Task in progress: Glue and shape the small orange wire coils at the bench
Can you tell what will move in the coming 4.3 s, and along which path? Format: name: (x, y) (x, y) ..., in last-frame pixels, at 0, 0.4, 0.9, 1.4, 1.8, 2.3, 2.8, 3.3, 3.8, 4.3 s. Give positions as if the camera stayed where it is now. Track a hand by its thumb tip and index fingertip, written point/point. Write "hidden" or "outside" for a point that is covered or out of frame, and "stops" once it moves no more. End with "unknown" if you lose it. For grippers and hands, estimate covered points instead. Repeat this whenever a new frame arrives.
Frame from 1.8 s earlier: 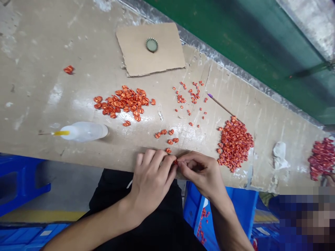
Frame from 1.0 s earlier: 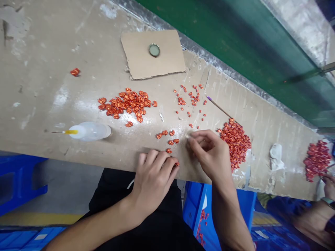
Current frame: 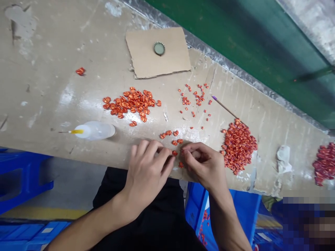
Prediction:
small orange coil: (174, 153) (175, 154) (180, 153) (180, 157) (181, 157) (180, 155) (181, 155) (180, 156) (181, 157) (184, 159)
left hand: (171, 155)/(171, 155) (171, 156)/(173, 154) (171, 156)/(178, 150) (173, 159)/(176, 159) (176, 159)/(176, 160) (176, 159)/(176, 160) (176, 158)/(177, 160) (178, 157)/(176, 159) (177, 157)/(178, 156) (172, 153)/(176, 150)
right hand: (182, 149)/(182, 152) (180, 153)/(180, 157) (181, 152)/(180, 155) (182, 156)/(181, 159) (182, 157)/(181, 159) (182, 159)/(180, 157) (183, 158)/(180, 157) (182, 156)/(179, 157) (186, 152)/(183, 154) (194, 130)/(190, 125)

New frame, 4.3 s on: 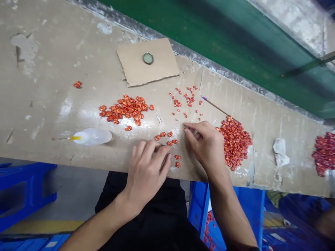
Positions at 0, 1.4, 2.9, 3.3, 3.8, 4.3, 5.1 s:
small orange coil: (169, 143) (177, 152) (178, 154) (181, 155) stops
left hand: (168, 153)/(171, 150) (174, 154)/(176, 152) (175, 154)/(176, 152) (178, 154)/(180, 152) (174, 143)/(175, 141) (175, 145)/(174, 142) (175, 145)/(176, 146)
right hand: (188, 129)/(183, 126) (179, 153)/(180, 153) (183, 148)/(188, 149) (197, 126)/(197, 124) (188, 142)/(184, 141) (186, 141)/(183, 139) (184, 144)/(183, 147)

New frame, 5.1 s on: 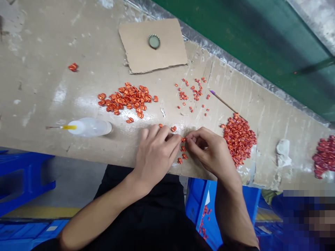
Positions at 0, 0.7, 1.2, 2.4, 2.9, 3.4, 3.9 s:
left hand: (178, 141)/(179, 142) (177, 140)/(179, 141) (177, 139)/(179, 140) (170, 137)/(173, 135) (167, 137)/(171, 135) (168, 137)/(171, 125) (171, 137)/(173, 134)
right hand: (188, 141)/(186, 143) (186, 144)/(184, 146) (184, 142)/(185, 140) (188, 129)/(184, 128) (187, 133)/(184, 132) (187, 134)/(184, 137) (184, 136)/(183, 138)

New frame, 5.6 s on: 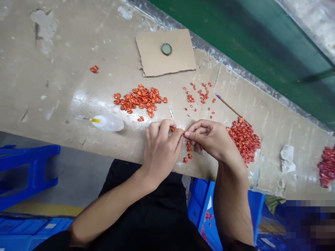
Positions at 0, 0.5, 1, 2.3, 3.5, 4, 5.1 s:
right hand: (179, 135)/(187, 135) (183, 134)/(185, 136) (188, 132)/(188, 134) (186, 138)/(181, 135) (198, 114)/(196, 115) (201, 116)/(198, 115) (185, 135)/(184, 136)

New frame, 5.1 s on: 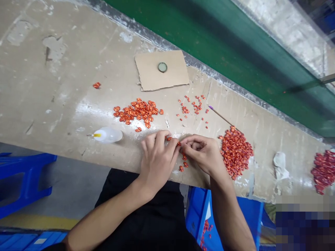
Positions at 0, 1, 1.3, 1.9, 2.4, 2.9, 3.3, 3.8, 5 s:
small orange coil: (169, 138) hidden hidden (174, 144) (175, 145) stops
left hand: (175, 146)/(175, 145) (177, 151)/(180, 149) (169, 146)/(174, 138) (168, 145)/(174, 142) (174, 148)/(174, 144) stops
right hand: (180, 145)/(179, 145) (211, 130)/(210, 127) (205, 128)/(205, 129) (193, 143)/(188, 141) (190, 142)/(187, 142) (184, 142)/(186, 145) (182, 142)/(178, 141) (183, 140)/(180, 138) (176, 146)/(177, 147)

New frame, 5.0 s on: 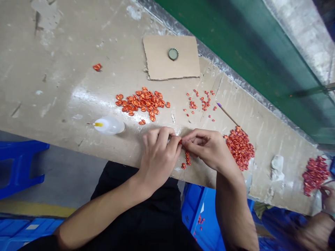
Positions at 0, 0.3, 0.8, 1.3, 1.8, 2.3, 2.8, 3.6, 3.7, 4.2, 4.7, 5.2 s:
small orange coil: hidden hidden hidden (168, 132) (170, 136) (172, 139) stops
left hand: (177, 143)/(179, 142) (178, 143)/(179, 142) (181, 148)/(185, 146) (164, 139)/(170, 131) (168, 138)/(171, 134) (172, 140)/(174, 139) (173, 141)/(174, 138) (172, 142)/(174, 137) (172, 142)/(174, 137) (173, 142)/(174, 138) stops
right hand: (181, 142)/(181, 144) (178, 141)/(181, 144) (216, 122)/(214, 118) (211, 129)/(210, 127) (204, 138)/(203, 138) (204, 138)/(202, 139) (208, 136)/(209, 137) (195, 137)/(193, 138) (193, 136)/(189, 137) (188, 137)/(188, 139) (185, 136)/(174, 135) (182, 137)/(179, 138)

